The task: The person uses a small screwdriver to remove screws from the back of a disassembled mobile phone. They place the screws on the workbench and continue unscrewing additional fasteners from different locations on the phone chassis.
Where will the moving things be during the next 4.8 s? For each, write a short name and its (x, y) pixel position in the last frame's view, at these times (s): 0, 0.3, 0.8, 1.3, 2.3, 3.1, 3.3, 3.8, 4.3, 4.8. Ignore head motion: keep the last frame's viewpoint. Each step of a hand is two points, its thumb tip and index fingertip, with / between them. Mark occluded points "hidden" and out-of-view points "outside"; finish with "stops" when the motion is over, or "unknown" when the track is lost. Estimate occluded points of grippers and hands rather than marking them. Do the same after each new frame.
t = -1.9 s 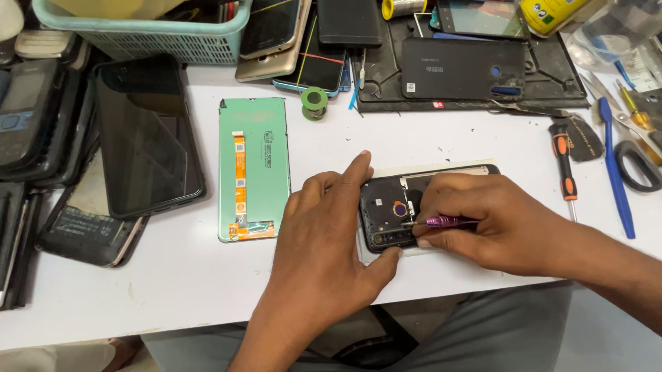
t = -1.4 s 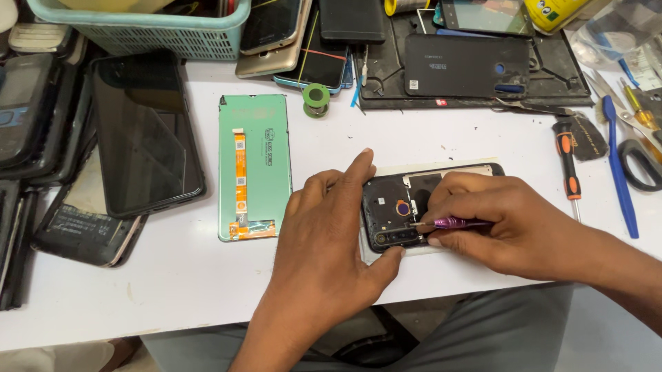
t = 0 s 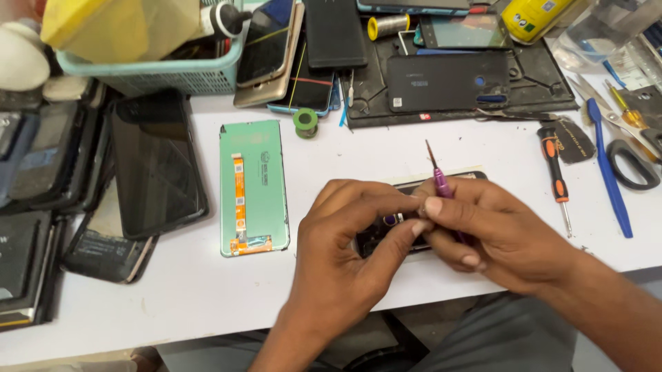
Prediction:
purple precision screwdriver: (446, 193) (432, 188) (446, 180) (480, 198) (463, 183) (466, 209) (461, 217) (471, 210) (468, 207) (464, 208)
left hand: (413, 230)/(410, 202) (411, 212)/(408, 195) (347, 193)/(358, 195) (354, 206)/(364, 212) (364, 217)/(369, 217) (376, 251)/(357, 198) (379, 256)/(360, 192) stops
right hand: (436, 199)/(424, 224) (423, 193)/(412, 218) (451, 188)/(449, 169) (470, 206)/(434, 195) (456, 188)/(422, 189) (441, 219)/(425, 213) (433, 227)/(425, 217) (449, 219)/(433, 211) (446, 216)/(430, 214) (438, 216)/(429, 220)

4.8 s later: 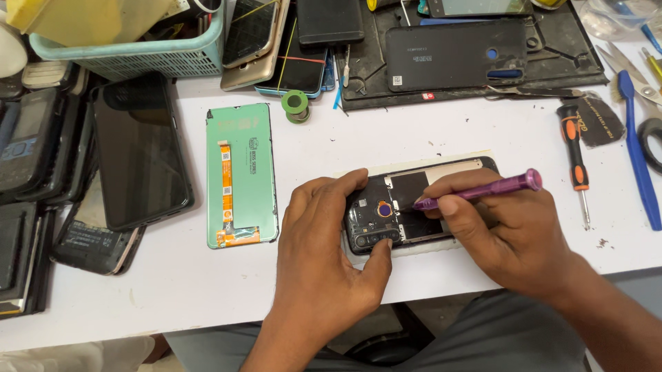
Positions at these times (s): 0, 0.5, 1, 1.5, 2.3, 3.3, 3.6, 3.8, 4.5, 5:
purple precision screwdriver: (474, 193) (432, 184) (437, 172) hidden hidden (573, 105) (606, 60) (625, 51) (593, 71) (601, 54)
left hand: (382, 246)/(361, 176) (399, 220)/(392, 191) (401, 219)/(395, 195) (421, 282)/(418, 230) (417, 275)/(421, 233) (358, 232)/(336, 197) (351, 241)/(330, 207) (354, 241)/(333, 208) (356, 242)/(336, 211) (351, 246)/(331, 213)
right hand: (445, 203)/(436, 206) (392, 204)/(425, 195) (426, 200)/(449, 171) (461, 196)/(474, 177) (451, 209)/(452, 197) (552, 122)/(550, 104) (591, 78)/(589, 59) (607, 66)/(608, 47) (596, 86)/(592, 70) (586, 73)/(593, 75)

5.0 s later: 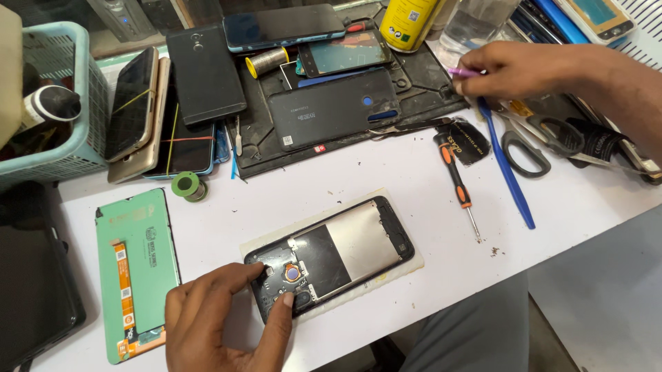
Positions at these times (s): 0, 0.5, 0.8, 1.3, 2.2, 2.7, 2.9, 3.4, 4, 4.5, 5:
purple precision screwdriver: (468, 73) (398, 136) (370, 169) (348, 161) (347, 143) (359, 154) (363, 201) (313, 249) (316, 246) (320, 247) (314, 255)
left hand: (284, 301)/(256, 273) (289, 292)/(266, 264) (285, 303)/(264, 256) (292, 302)/(271, 251) (297, 305)/(274, 254) (279, 314)/(260, 248) (275, 315)/(250, 239) (306, 307)/(231, 220) (313, 304)/(213, 216) (315, 303)/(215, 215) (310, 306)/(216, 217)
right hand: (461, 91)/(469, 90) (388, 155)/(391, 150) (351, 186)/(369, 185) (338, 181)/(339, 168) (343, 155)/(339, 143) (355, 166)/(363, 163) (361, 215)/(361, 208) (313, 269)/(298, 257) (315, 271)/(306, 260) (325, 263)/(308, 258) (314, 269)/(303, 262)

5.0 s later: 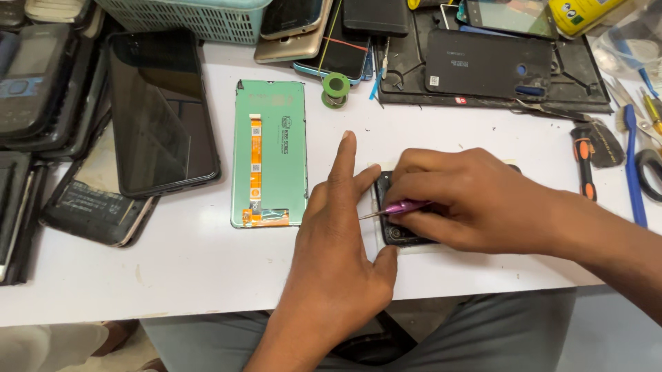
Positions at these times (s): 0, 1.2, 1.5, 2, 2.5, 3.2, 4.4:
purple precision screwdriver: (409, 207) (412, 223) (403, 220) (432, 153) (422, 174) (451, 152) (419, 215)
left hand: (390, 253)/(341, 135) (394, 256)/(342, 137) (391, 255)/(340, 136) (398, 226)/(387, 166) (382, 217)/(390, 164) (392, 233)/(386, 165) (401, 251)/(353, 146)
right hand: (405, 220)/(394, 211) (419, 231)/(400, 216) (408, 230)/(399, 215) (408, 166)/(408, 168) (395, 169)/(402, 151) (417, 162)/(416, 159) (422, 220)/(398, 208)

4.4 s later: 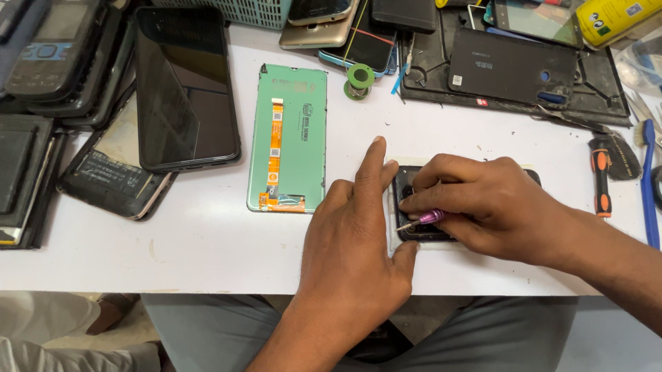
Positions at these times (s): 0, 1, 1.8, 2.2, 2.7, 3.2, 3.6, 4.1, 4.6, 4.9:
purple precision screwdriver: (431, 216) (431, 195) hidden hidden hidden hidden hidden hidden hidden (541, 171)
left hand: (411, 250)/(373, 141) (404, 241)/(372, 131) (403, 240)/(372, 130) (401, 227)/(380, 143) (398, 219)/(368, 141) (374, 209)/(355, 138) (384, 225)/(360, 141) (391, 230)/(377, 183) (391, 229)/(364, 148) (389, 240)/(366, 131)
right hand: (433, 221)/(410, 207) (487, 215)/(431, 185) (482, 228)/(459, 211) (445, 215)/(444, 199) (402, 204)/(393, 181) (384, 186)/(379, 177) (391, 202)/(382, 187) (402, 220)/(379, 202) (410, 197)/(380, 183) (517, 182)/(528, 172)

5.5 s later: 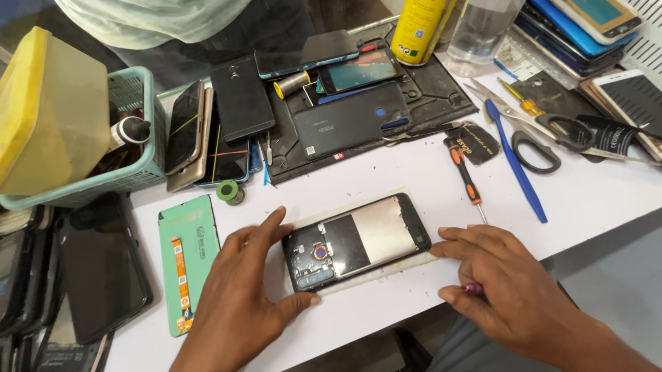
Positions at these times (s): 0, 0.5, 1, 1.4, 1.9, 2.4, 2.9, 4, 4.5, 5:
purple precision screwdriver: (473, 288) (459, 300) (443, 288) (500, 128) (473, 89) (477, 94) (477, 91) (377, 226) (341, 251) (343, 248)
opened black phone chassis: (356, 243) (353, 243) (351, 233) (346, 231) stops
thin white pad: (372, 275) (367, 277) (363, 264) (364, 271) stops
left hand: (316, 302)/(279, 205) (321, 319)/(275, 215) (313, 291)/(269, 207) (319, 279)/(259, 212) (311, 281)/(259, 227) (308, 283)/(256, 228) (305, 284)/(254, 228) (293, 302)/(283, 275) (281, 306)/(263, 278) (282, 304)/(264, 277)
right hand: (443, 294)/(471, 288) (440, 304)/(458, 302) (425, 292)/(439, 286) (477, 136)/(486, 129) (475, 105)/(467, 92) (475, 111)/(469, 96) (466, 108)/(471, 97) (375, 244)/(365, 234) (339, 268)/(328, 255) (346, 264)/(332, 252)

